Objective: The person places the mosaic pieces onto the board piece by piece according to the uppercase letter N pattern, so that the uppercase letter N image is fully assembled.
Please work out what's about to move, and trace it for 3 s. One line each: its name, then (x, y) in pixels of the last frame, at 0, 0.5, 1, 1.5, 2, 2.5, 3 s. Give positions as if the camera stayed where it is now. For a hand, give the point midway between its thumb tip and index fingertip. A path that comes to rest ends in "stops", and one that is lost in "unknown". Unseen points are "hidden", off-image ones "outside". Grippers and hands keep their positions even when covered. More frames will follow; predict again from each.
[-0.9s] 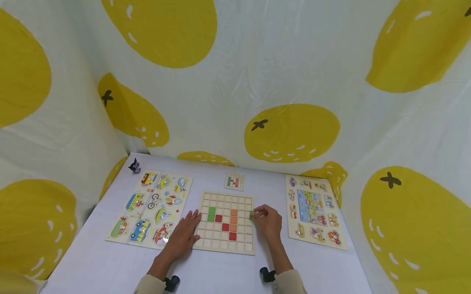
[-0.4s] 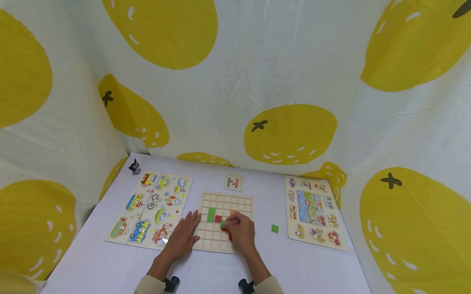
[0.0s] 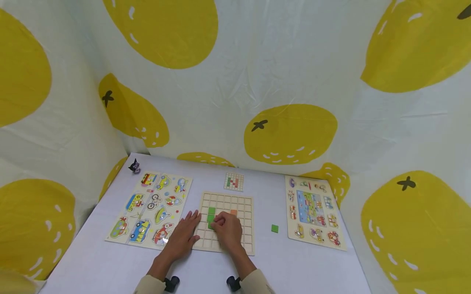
green square mosaic tile: (274, 229) (274, 229) (274, 229) (274, 229) (275, 228) (274, 231) (255, 232)
right hand: (217, 224) (214, 225) (230, 220) (268, 224) (279, 229) (276, 231) (261, 232)

